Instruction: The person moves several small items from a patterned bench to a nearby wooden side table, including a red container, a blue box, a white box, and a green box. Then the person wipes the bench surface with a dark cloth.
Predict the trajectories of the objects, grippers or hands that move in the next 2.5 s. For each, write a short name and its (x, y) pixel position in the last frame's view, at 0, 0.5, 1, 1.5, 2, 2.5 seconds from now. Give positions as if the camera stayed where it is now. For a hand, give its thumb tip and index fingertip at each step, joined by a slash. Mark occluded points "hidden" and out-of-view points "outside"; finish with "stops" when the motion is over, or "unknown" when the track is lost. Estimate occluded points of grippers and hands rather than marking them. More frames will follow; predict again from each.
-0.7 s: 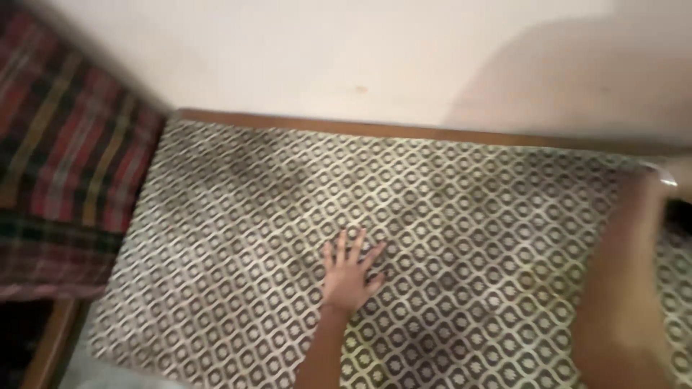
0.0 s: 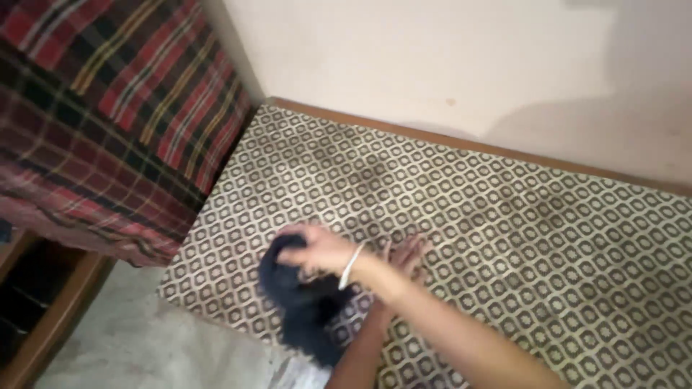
dark navy cloth: (303, 300) (175, 299) (81, 352) (15, 328) outside outside
left hand: (428, 274)/(428, 243) (194, 293)/(180, 268) (20, 362)/(53, 334) outside outside outside
right hand: (282, 260)/(276, 241) (182, 302)/(175, 291) (143, 285)/(139, 284) (40, 308)/(40, 290) (36, 233)/(40, 244) outside

